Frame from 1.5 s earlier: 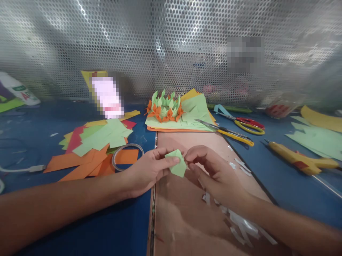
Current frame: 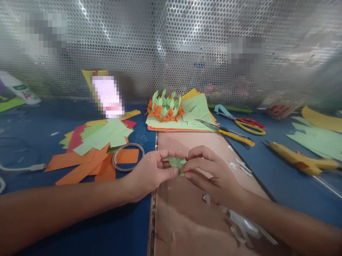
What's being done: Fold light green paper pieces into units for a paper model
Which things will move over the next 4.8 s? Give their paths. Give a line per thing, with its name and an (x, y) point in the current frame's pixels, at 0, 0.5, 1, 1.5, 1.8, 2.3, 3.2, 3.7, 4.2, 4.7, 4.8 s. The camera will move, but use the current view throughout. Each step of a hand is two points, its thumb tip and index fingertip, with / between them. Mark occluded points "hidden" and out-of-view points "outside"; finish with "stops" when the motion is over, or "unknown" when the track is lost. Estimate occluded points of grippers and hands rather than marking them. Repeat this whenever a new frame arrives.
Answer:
light green folded paper piece: (177, 165) (180, 167) (180, 165) (180, 168) (181, 169) (181, 171) (181, 173) (182, 169) (187, 160) (186, 165) (186, 166)
left hand: (184, 171)/(187, 157) (189, 176)/(192, 160) (189, 172)/(193, 161) (186, 173)/(189, 162) (188, 175)/(192, 160) (188, 182)/(192, 160) (186, 177)/(186, 155) (188, 181)/(177, 161) (180, 163)/(185, 162) (182, 169)/(180, 170) (181, 170)/(178, 171)
right hand: (188, 172)/(183, 173) (188, 170)/(191, 174) (187, 168)/(191, 173) (187, 169)/(191, 175) (187, 170)/(191, 176) (188, 172)/(194, 178) (190, 162)/(186, 159) (185, 167)/(187, 164) (190, 160)/(192, 154) (187, 165)/(189, 158) (186, 166)/(187, 158)

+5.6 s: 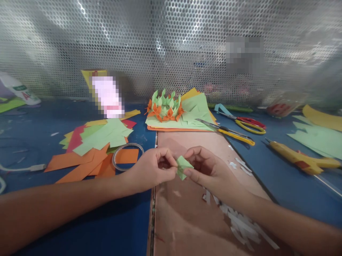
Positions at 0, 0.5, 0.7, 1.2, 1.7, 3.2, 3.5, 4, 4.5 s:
light green folded paper piece: (183, 167) (185, 170) (184, 168) (177, 163) (180, 165) (182, 168) (182, 170) (182, 172) (184, 175)
left hand: (178, 172)/(174, 169) (181, 172)/(177, 162) (183, 173)/(180, 160) (181, 169)/(180, 159) (184, 166)/(182, 165) (188, 178)/(182, 169) (182, 178)/(183, 171) (184, 170)/(181, 159) (185, 172)/(181, 165)
right hand: (184, 168)/(185, 159) (184, 172)/(188, 163) (184, 169)/(188, 162) (185, 175)/(183, 172) (186, 175)/(181, 176) (188, 172)/(195, 171) (184, 173)/(191, 169) (183, 171)/(189, 168) (187, 174)/(191, 170)

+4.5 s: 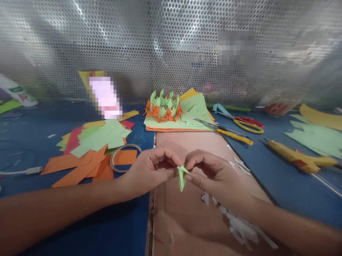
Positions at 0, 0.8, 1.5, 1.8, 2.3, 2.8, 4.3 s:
light green folded paper piece: (182, 176) (189, 184) (182, 183) (181, 181) (183, 187) (182, 189) (183, 168)
left hand: (183, 172)/(179, 166) (179, 177)/(179, 177) (182, 173)/(183, 172) (183, 173)/(183, 172) (182, 179)/(181, 182) (180, 179)/(182, 185) (178, 159)/(174, 162)
right hand: (184, 175)/(188, 170) (185, 175)/(188, 179) (184, 177)/(185, 177) (184, 175)/(188, 176) (183, 181)/(188, 182) (183, 183)/(188, 183) (188, 166)/(192, 167)

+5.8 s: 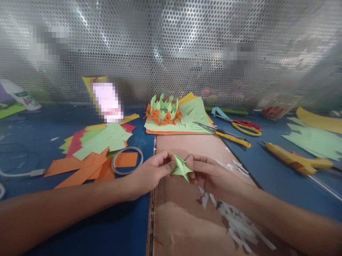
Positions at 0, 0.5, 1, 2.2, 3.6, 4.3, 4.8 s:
light green folded paper piece: (182, 168) (183, 167) (180, 164) (181, 161) (182, 163) stops
left hand: (180, 160)/(181, 166) (182, 164)/(184, 169) (180, 161)/(181, 168) (178, 161)/(178, 154) (177, 162)/(184, 154) (177, 162)/(173, 166) (179, 166)/(176, 168)
right hand: (187, 163)/(191, 169) (186, 160)/(190, 168) (191, 170)/(191, 164) (194, 160)/(191, 163) (185, 162)/(187, 170) (189, 168)/(187, 168) (191, 163)/(189, 166)

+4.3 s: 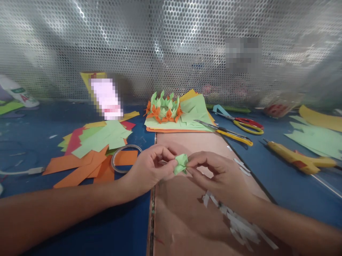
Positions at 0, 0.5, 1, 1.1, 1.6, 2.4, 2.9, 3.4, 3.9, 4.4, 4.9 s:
light green folded paper piece: (181, 164) (182, 162) (184, 162) (184, 163) (179, 162) (178, 171) (181, 159) (182, 165) (180, 164) (181, 160) (182, 160)
left hand: (178, 161)/(174, 165) (180, 165)/(177, 166) (181, 168)/(180, 167) (183, 168)/(181, 167) (179, 158)/(175, 164) (180, 152)/(179, 177) (183, 164)/(177, 166) (183, 165)/(177, 169) (181, 163)/(172, 165) (180, 159)/(176, 159) (176, 156)/(182, 155)
right hand: (190, 167)/(188, 167) (193, 162)/(191, 164) (189, 163)/(189, 168) (187, 162)/(189, 170) (184, 165)/(186, 172) (200, 181)/(187, 177) (194, 164)/(188, 163) (193, 169)/(187, 169) (193, 168)/(187, 169) (190, 165)/(186, 168) (192, 161)/(186, 163)

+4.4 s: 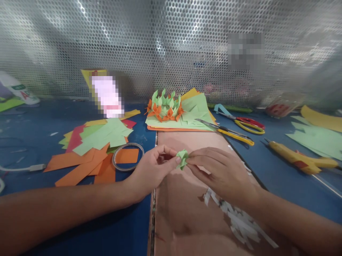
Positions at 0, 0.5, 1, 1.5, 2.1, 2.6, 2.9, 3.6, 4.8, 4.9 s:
light green folded paper piece: (182, 159) (183, 158) (184, 154) (184, 158) (188, 158) (188, 159) (190, 156) (189, 158) (189, 159) (186, 157)
left hand: (182, 158)/(178, 158) (178, 155)/(184, 154) (180, 157)/(183, 150) (181, 156)/(184, 150) (181, 164)/(186, 157) (182, 165)/(184, 155) (182, 168)/(179, 154) (182, 162)/(181, 155) (175, 162)/(184, 164) (174, 161)/(183, 163)
right hand: (191, 164)/(188, 167) (193, 160)/(188, 162) (193, 157)/(189, 157) (188, 160)/(187, 159) (190, 158)/(189, 159) (192, 157)/(190, 156) (195, 156)/(193, 152) (193, 156)/(192, 155) (193, 157)/(191, 154) (198, 149)/(195, 149)

